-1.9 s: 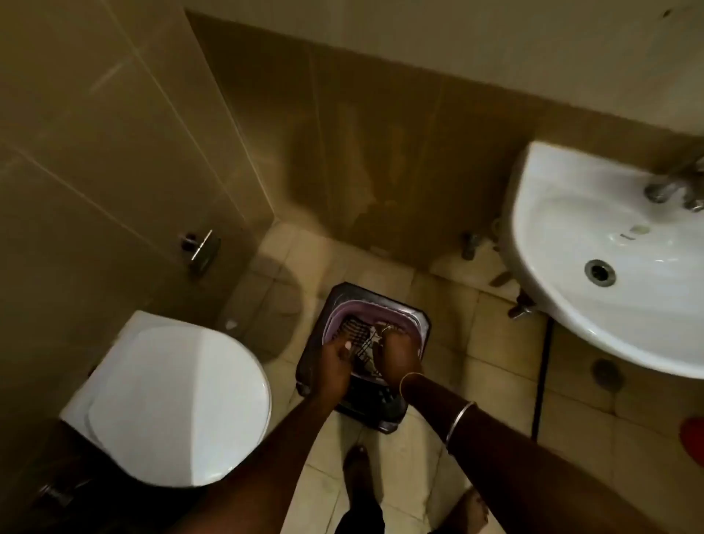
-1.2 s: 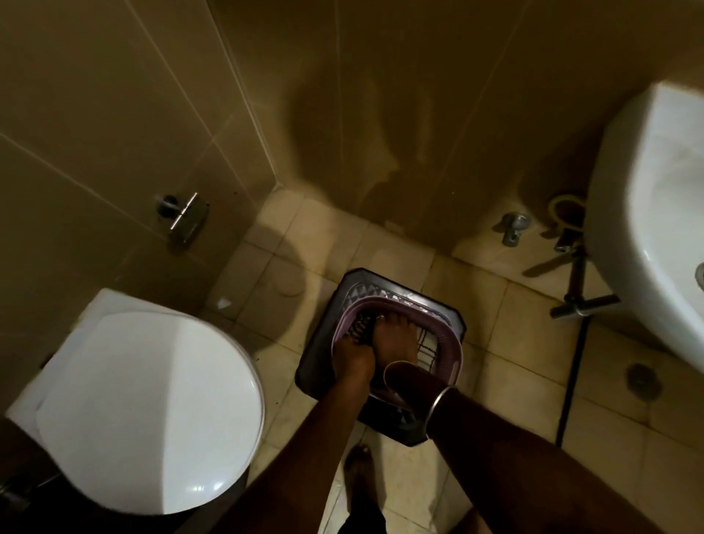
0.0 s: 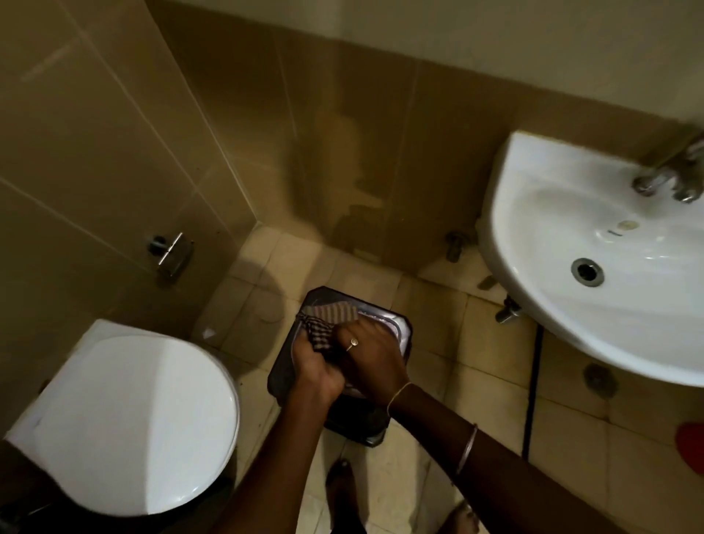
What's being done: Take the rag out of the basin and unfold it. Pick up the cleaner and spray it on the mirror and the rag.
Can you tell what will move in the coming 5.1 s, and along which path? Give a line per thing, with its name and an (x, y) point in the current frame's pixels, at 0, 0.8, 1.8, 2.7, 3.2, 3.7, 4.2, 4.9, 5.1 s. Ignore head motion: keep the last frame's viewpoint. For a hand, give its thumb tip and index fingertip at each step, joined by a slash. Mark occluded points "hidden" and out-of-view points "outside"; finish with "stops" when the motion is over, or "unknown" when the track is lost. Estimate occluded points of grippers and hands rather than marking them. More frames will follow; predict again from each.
brown checked rag: (327, 323) (669, 237) outside outside outside outside outside outside outside
left hand: (312, 325)/(339, 317) (646, 209)/(673, 231) outside outside outside outside outside outside outside
right hand: (335, 347)/(333, 341) (663, 300)/(655, 232) outside outside outside outside outside outside outside

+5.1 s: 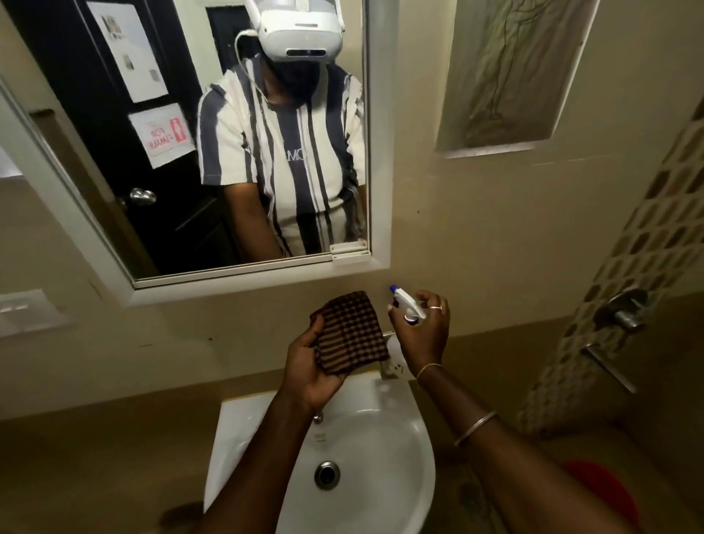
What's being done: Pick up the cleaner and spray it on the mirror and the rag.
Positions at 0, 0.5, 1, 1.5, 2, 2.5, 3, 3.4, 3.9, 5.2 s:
brown checked rag: (349, 334) (351, 343) (326, 354) (292, 365) (262, 364) (251, 365) (250, 357) (237, 359) (215, 390) (18, 221)
white spray bottle with blue nozzle: (406, 339) (404, 338) (397, 352) (353, 448) (268, 505) (299, 498) (276, 526) (297, 521) (249, 469) outside
left hand: (325, 319)/(351, 314) (329, 329)/(354, 325) (303, 339)/(330, 333) (264, 350)/(296, 344) (231, 348)/(268, 348) (212, 348)/(254, 337) (208, 343)/(249, 332) (194, 344)/(235, 333) (190, 365)/(241, 356) outside/(34, 166)
right hand: (391, 308)/(412, 297) (384, 313)/(399, 299) (389, 312)/(391, 313) (325, 402)/(325, 394) (245, 447)/(231, 436) (278, 435)/(271, 429) (230, 472)/(236, 457) (265, 461)/(263, 447) (210, 420)/(189, 403) unknown

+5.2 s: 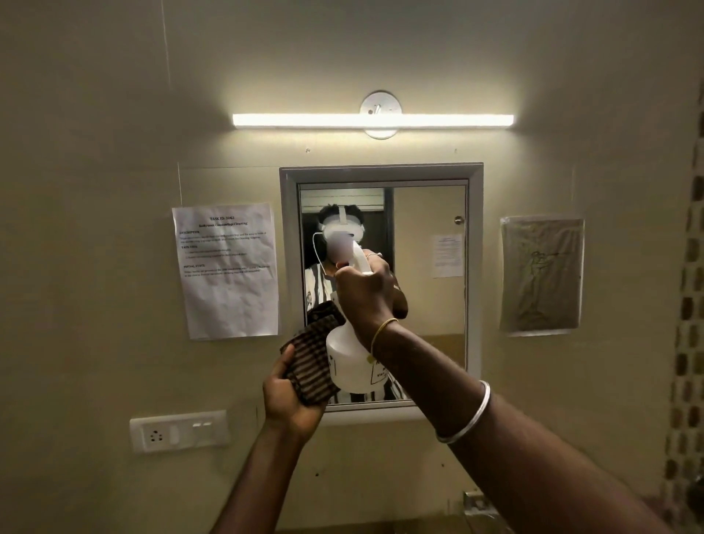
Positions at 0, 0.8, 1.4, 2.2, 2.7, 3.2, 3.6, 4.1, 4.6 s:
brown checked rag: (311, 362) (346, 345) (322, 374) (330, 388) (344, 400) (292, 430) (298, 440) (341, 436) (312, 453)
white spray bottle with blue nozzle: (355, 328) (461, 343) (414, 405) (429, 397) (473, 433) (365, 448) (389, 461) (474, 471) (393, 505)
left hand: (297, 347)/(319, 336) (319, 337)/(338, 328) (297, 364)/(319, 352) (302, 379)/(325, 367) (319, 391)/(340, 380) (265, 420)/(291, 409) (276, 424)/(296, 413) (314, 425)/(334, 417) (293, 437)/(314, 427)
right hand: (347, 270)/(352, 262) (456, 288)/(454, 273) (395, 348)/(390, 333) (418, 342)/(416, 325) (458, 376)/(460, 371) (348, 401)/(340, 389) (380, 400)/(380, 397) (464, 414)/(467, 409) (376, 461)/(372, 450)

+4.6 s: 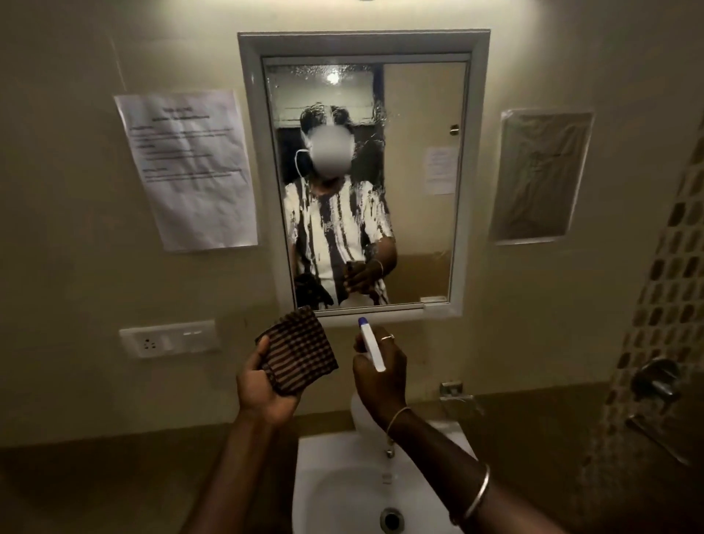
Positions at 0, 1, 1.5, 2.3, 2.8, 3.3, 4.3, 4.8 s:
brown checked rag: (297, 351) (335, 372) (353, 391) (345, 460) (344, 476) (327, 498) outside outside
white spray bottle with blue nozzle: (374, 391) (433, 403) (448, 425) (411, 513) (410, 529) outside outside outside
left hand: (277, 338)/(299, 329) (310, 361)/(332, 354) (331, 379)/(355, 371) (325, 451)/(344, 444) (324, 468)/(341, 462) (307, 491)/(327, 481) outside outside
right hand: (359, 356)/(355, 347) (431, 356)/(428, 358) (439, 389)/(438, 378) (403, 478)/(399, 469) (397, 486)/(392, 480) (381, 500)/(376, 493) (351, 533)/outside outside

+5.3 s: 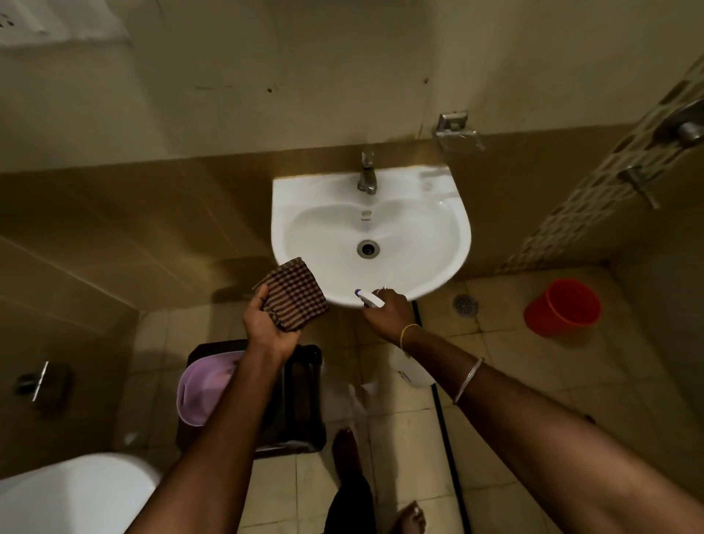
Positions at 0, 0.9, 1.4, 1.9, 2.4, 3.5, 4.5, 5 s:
brown checked rag: (292, 294) (374, 296) (395, 277) (369, 266) (324, 259) (315, 252) (336, 220) (368, 177)
white spray bottle with blue nozzle: (403, 344) (471, 347) (485, 319) (460, 273) (406, 248) (420, 285) (423, 201) (482, 102)
left hand: (267, 289)/(288, 279) (355, 285)/(373, 279) (375, 266)/(389, 259) (346, 254)/(369, 249) (302, 246)/(324, 243) (293, 239)/(314, 238) (314, 205)/(340, 204) (349, 163)/(368, 160)
right hand: (365, 306)/(370, 313) (445, 295)/(442, 298) (463, 272)/(465, 270) (443, 234)/(439, 231) (394, 215)/(389, 216) (410, 246)/(420, 243) (414, 179)/(411, 168) (470, 93)/(471, 80)

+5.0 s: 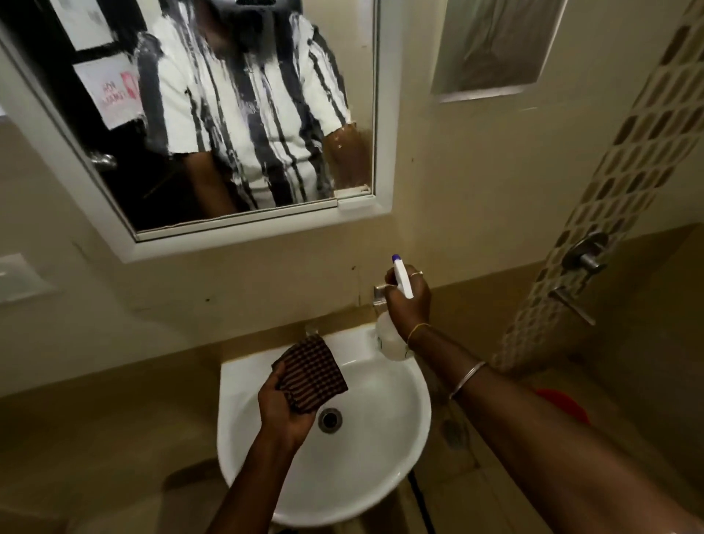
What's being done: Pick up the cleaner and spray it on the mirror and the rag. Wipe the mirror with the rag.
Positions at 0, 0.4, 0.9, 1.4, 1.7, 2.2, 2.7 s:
brown checked rag: (310, 374) (315, 357) (320, 357) (324, 356) (320, 358) (292, 369) (253, 338)
white spray bottle with blue nozzle: (397, 316) (400, 286) (399, 280) (402, 278) (402, 284) (389, 299) (389, 299)
left hand: (288, 366)/(309, 355) (295, 349)/(312, 341) (298, 351)/(317, 344) (302, 349)/(323, 341) (298, 350)/(320, 339) (263, 351)/(297, 345) (237, 302)/(249, 307)
right hand: (389, 292)/(388, 282) (393, 269)/(391, 258) (389, 262)/(392, 252) (383, 269)/(415, 248) (388, 306)/(418, 288) (292, 354)/(277, 361) (253, 339)/(231, 333)

